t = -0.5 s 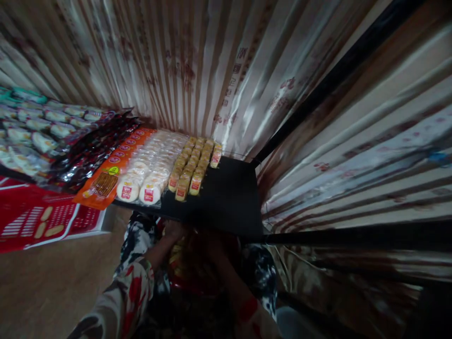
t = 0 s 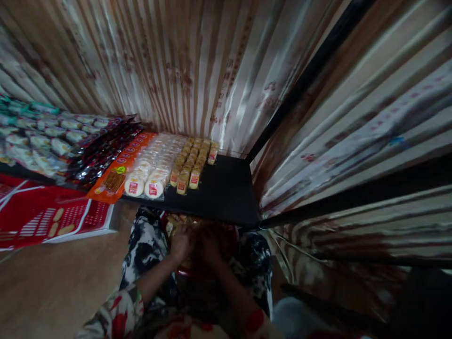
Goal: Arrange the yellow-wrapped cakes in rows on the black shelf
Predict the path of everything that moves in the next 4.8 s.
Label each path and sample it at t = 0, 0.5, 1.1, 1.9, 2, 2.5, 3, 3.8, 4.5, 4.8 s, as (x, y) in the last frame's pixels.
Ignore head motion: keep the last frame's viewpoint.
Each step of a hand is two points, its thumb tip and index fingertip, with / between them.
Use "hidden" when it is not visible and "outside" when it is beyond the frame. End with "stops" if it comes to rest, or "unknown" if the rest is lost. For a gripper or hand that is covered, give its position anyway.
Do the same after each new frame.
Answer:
yellow-wrapped cake with red label: hidden (203, 236) (213, 220) (219, 167) (218, 163) (214, 155) (212, 153) (211, 158) stops
left hand: (192, 234)/(194, 232) (200, 240)/(202, 227) (208, 219)/(201, 217) (218, 184)/(217, 178) (217, 178)/(215, 172) (216, 168)/(213, 163) (214, 166)/(212, 162) (211, 206)/(217, 201) unknown
right hand: (201, 243)/(197, 231) (207, 237)/(205, 235) (214, 222)/(215, 217) (220, 172)/(221, 166) (219, 168)/(220, 163) (215, 161)/(216, 158) (213, 162)/(214, 156) (214, 203)/(211, 195) (205, 240)/(201, 236) (206, 238)/(205, 233)

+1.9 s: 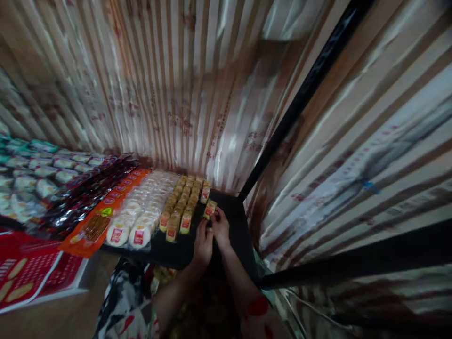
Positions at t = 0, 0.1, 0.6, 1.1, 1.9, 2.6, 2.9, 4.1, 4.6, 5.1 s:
yellow-wrapped cake with red label: (210, 210) (209, 205) (205, 196) (203, 194) (203, 198) (203, 198) (203, 198) (203, 198) (203, 198) hidden
yellow-wrapped cake with red label: hidden hidden hidden hidden hidden hidden hidden (202, 252) (207, 216) (203, 202)
left hand: (209, 230)/(208, 221) (209, 222)/(207, 214) (207, 210)/(205, 203) (206, 208)/(204, 202) (202, 259)/(208, 252) unknown
right hand: (212, 214)/(213, 207) (211, 210)/(211, 203) (207, 201)/(208, 197) (205, 202)/(205, 195) (205, 254)/(202, 243) (196, 306)/(191, 298) (197, 303)/(196, 293) (205, 256)/(210, 244) (209, 219)/(212, 211) (206, 207)/(207, 199)

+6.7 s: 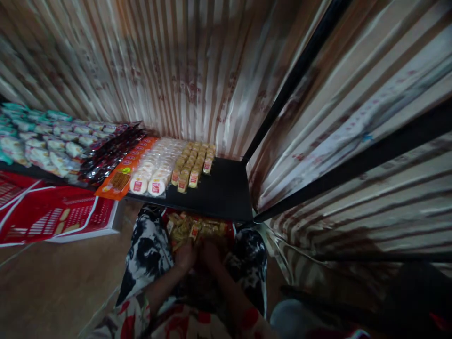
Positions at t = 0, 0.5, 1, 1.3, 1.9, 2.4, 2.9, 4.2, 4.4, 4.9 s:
yellow-wrapped cake with red label: hidden hidden hidden (200, 231) (211, 190) (211, 172) (208, 170) (207, 173) stops
left hand: (194, 245)/(194, 242) (195, 242)/(194, 243) (191, 241)/(195, 236) (194, 227)/(202, 218) (207, 199)/(208, 188) (210, 184)/(210, 177) (208, 180)/(208, 174) (192, 229)/(198, 230) (191, 233)/(194, 230) (193, 232)/(194, 226)
right hand: (202, 244)/(198, 241) (203, 246)/(196, 242) (197, 242)/(193, 233) (199, 231)/(196, 226) (213, 191)/(213, 189) (212, 174)/(212, 175) (210, 172)/(212, 169) (202, 225)/(197, 222) (201, 235)/(197, 229) (200, 230)/(199, 225)

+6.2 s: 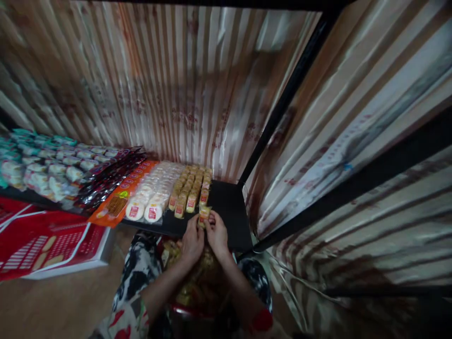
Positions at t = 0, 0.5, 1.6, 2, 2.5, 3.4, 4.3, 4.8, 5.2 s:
yellow-wrapped cake with red label: (203, 218) (203, 203) stops
yellow-wrapped cake with red label: hidden hidden hidden hidden hidden hidden (195, 269) (203, 266) (204, 262)
left hand: (199, 228)/(199, 215) (202, 223)/(203, 208) (202, 217)/(204, 205) (198, 249)/(204, 247) (180, 263)/(183, 257) (181, 258)/(184, 253) (183, 271)/(189, 258) (191, 271)/(200, 254) (195, 261)/(199, 254)
right hand: (207, 220)/(207, 212) (206, 206)/(207, 200) (205, 204)/(208, 196) (209, 230)/(208, 224) (191, 267)/(186, 259) (190, 251)/(188, 250) unknown

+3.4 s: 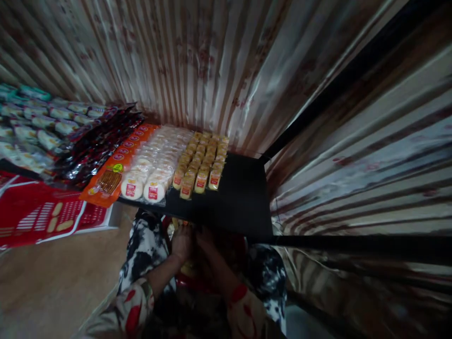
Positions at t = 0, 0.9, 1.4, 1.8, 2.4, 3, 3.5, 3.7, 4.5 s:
yellow-wrapped cake with red label: hidden (204, 250) (213, 252) (215, 252) (215, 239) (219, 206) (214, 187) stops
left hand: (188, 236)/(192, 230) (191, 253)/(197, 240) (200, 261)/(211, 244) (205, 254)/(210, 243) (207, 238)/(207, 239) (211, 228)/(216, 225) (210, 210)/(213, 201) (210, 206)/(214, 197) (192, 248)/(197, 242)

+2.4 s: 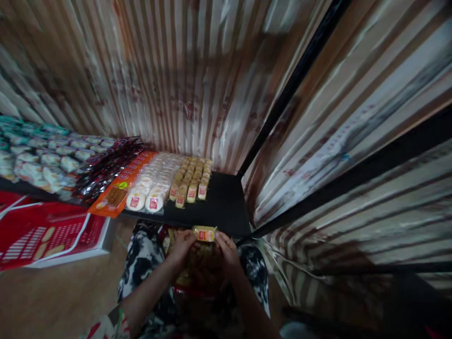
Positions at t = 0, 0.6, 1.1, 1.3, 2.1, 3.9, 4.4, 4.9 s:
yellow-wrapped cake with red label: (205, 234) (206, 210) (202, 196) stops
yellow-wrapped cake with red label: hidden hidden hidden hidden hidden (191, 241) (198, 237) (203, 215)
left hand: (198, 233)/(199, 236) (201, 226)/(205, 224) (200, 213)/(202, 206) (199, 210)/(202, 203) (186, 251)/(191, 247) (184, 244)/(183, 233) (194, 244)/(189, 238) (193, 229)/(191, 221)
right hand: (216, 233)/(211, 233) (207, 212)/(207, 213) (204, 199)/(205, 194) (204, 198)/(206, 192) (195, 238)/(190, 235) (197, 242)/(196, 238) (201, 242)/(202, 235) (206, 221)/(205, 214)

